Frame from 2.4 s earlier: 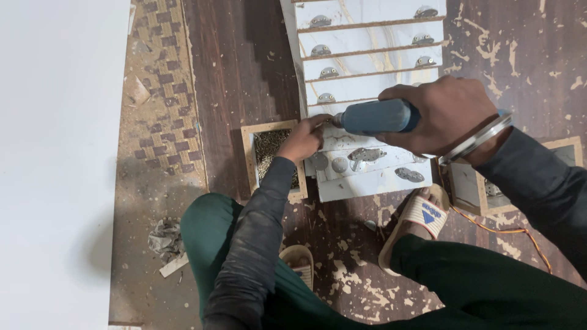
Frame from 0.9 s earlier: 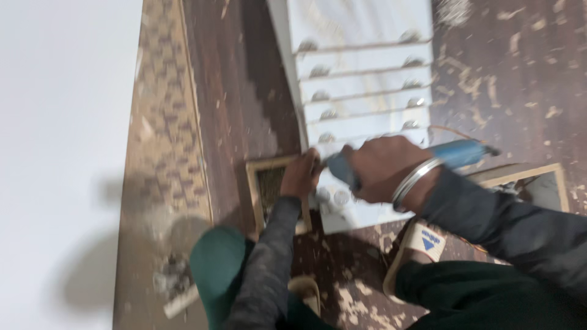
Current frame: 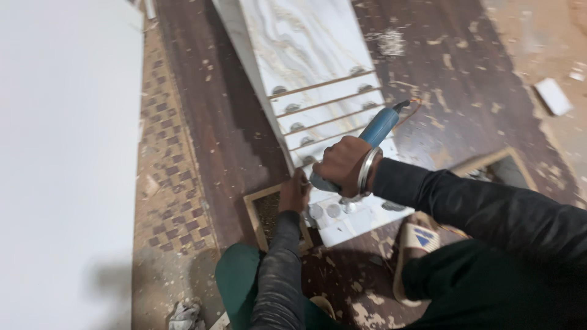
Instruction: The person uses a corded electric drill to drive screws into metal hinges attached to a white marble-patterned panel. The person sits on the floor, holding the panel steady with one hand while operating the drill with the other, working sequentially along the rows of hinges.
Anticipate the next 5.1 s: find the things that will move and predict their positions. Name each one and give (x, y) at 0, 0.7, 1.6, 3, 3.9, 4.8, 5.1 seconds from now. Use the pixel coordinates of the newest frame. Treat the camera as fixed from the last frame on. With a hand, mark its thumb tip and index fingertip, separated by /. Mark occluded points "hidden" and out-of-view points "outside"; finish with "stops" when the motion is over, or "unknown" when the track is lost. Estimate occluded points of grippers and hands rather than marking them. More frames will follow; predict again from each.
blue corded electric drill: (341, 167) (379, 184) (393, 192) (401, 187) (435, 147) (448, 147) (445, 147)
left hand: (312, 183)/(305, 175) (313, 182)/(316, 176) (306, 165)/(318, 159) (320, 161)/(327, 156) (338, 200)/(333, 198) (385, 210)/(374, 204) (381, 207)/(364, 204)
right hand: (343, 185)/(333, 170) (388, 207)/(385, 171) (400, 211)/(399, 176) (406, 203)/(408, 172) (435, 164)/(445, 140) (448, 165)/(459, 140) (443, 164)/(456, 140)

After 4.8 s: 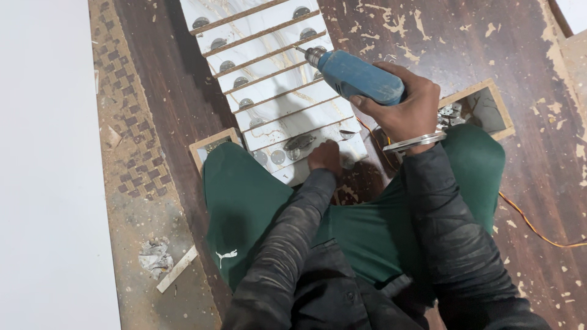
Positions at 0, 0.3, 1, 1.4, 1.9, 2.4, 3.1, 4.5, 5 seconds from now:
blue corded electric drill: (360, 77) (355, 76) (382, 72) (382, 84) (394, 88) (390, 90) (385, 90) (355, 72) (357, 71)
metal cabinet hinge: (344, 159) (339, 142) (324, 96) stops
left hand: (342, 157)/(331, 151) (338, 153)/(323, 151) (324, 102)/(320, 101) (320, 104)/(325, 95) (330, 101)/(327, 98) stops
right hand: (358, 98)/(374, 66) (352, 97)/(371, 67) (380, 93)/(400, 66) (380, 98)/(394, 67) (393, 103)/(407, 70) (389, 107)/(404, 75) (385, 107)/(399, 74) (361, 81)/(347, 54) (353, 80)/(350, 57)

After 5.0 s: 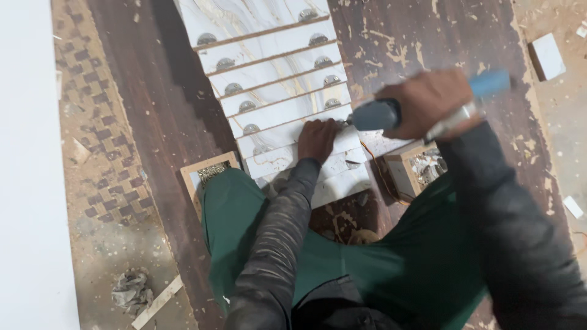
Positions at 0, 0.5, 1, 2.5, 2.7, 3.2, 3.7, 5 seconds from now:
blue corded electric drill: (383, 114) (421, 105) (407, 119) (398, 130) (405, 131) (402, 131) (408, 129) (385, 117)
small metal screw: hidden hidden hidden (309, 109) (315, 112) (316, 113) (347, 124) hidden
left hand: (339, 129)/(333, 129) (328, 130)/(328, 130) (328, 131)/(323, 123) (302, 106)/(308, 106) (308, 107)/(313, 112) (310, 107)/(315, 114) (322, 127)/(333, 117) (337, 137)/(335, 120)
right hand: (378, 123)/(376, 98) (418, 125)/(441, 99) (407, 137)/(422, 108) (401, 150)/(410, 116) (408, 150)/(417, 117) (404, 152)/(412, 117) (409, 146)/(420, 114) (384, 133)/(389, 100)

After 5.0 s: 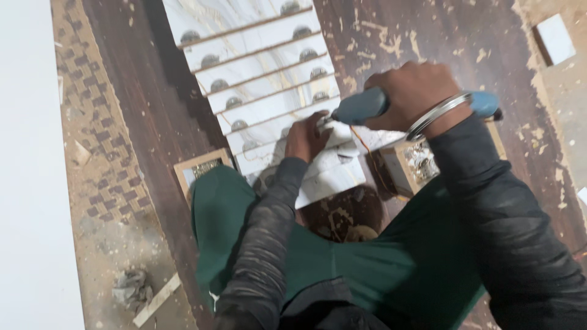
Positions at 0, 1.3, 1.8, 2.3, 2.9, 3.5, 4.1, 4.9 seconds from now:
blue corded electric drill: (369, 105) (373, 108) (415, 98) (399, 97) (360, 102) (396, 106) (349, 111) (348, 111)
left hand: (328, 131)/(326, 114) (323, 126)/(314, 126) (316, 123)/(310, 117) (316, 120)/(311, 112) (303, 134)/(299, 124) (309, 124)/(307, 112) (325, 124)/(316, 125) (331, 126)/(318, 124)
right hand: (368, 121)/(372, 88) (353, 125)/(358, 106) (340, 125)/(342, 101) (324, 101)/(326, 92) (297, 103)/(300, 94) (326, 112)/(327, 98) (353, 126)/(364, 107) (340, 137)/(348, 101)

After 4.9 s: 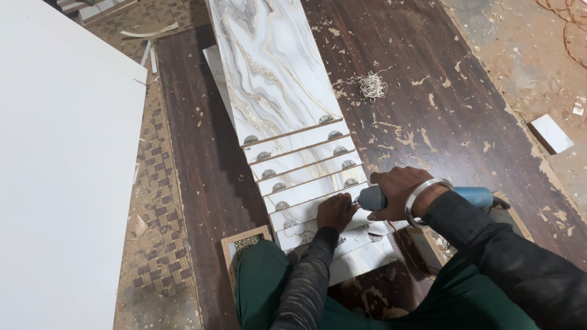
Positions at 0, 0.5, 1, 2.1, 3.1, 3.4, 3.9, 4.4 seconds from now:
blue corded electric drill: (378, 198) (372, 197) (388, 178) (379, 203) (399, 211) (394, 214) (397, 213) (409, 210)
left hand: (359, 206)/(348, 205) (360, 206)/(349, 205) (357, 206)/(350, 202) (358, 205)/(349, 203) (322, 197)/(328, 191) (321, 192)/(328, 193) (337, 189)/(345, 193) (349, 198)/(351, 190)
right hand: (373, 220)/(377, 190) (381, 210)/(383, 194) (389, 221)/(364, 196) (387, 219)/(379, 196) (410, 236)/(413, 198) (405, 236)/(409, 198) (405, 237)/(408, 199) (416, 233)/(419, 196)

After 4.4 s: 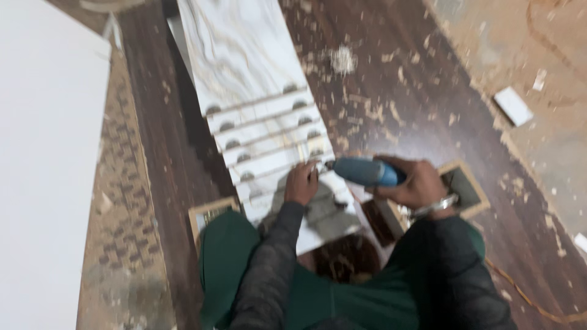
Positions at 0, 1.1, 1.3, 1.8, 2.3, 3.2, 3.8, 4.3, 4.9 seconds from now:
blue corded electric drill: (365, 171) (355, 167) (337, 159) (344, 154) (335, 160) (334, 159) (342, 161) (330, 159) (341, 157)
left hand: (316, 169)/(318, 161) (314, 175)/(321, 169) (317, 174)/(321, 168) (316, 176)/(322, 167) (320, 176)/(322, 167) (318, 179)/(322, 169) (318, 179)/(323, 169) (324, 179)/(321, 169) (323, 174)/(321, 168)
right hand: (371, 192)/(376, 157) (358, 185)/(365, 151) (334, 179)/(341, 146) (341, 174)/(353, 142) (341, 187)/(347, 141) (350, 179)/(340, 144) (355, 183)/(352, 144) (347, 176)/(335, 147) (352, 183)/(349, 144)

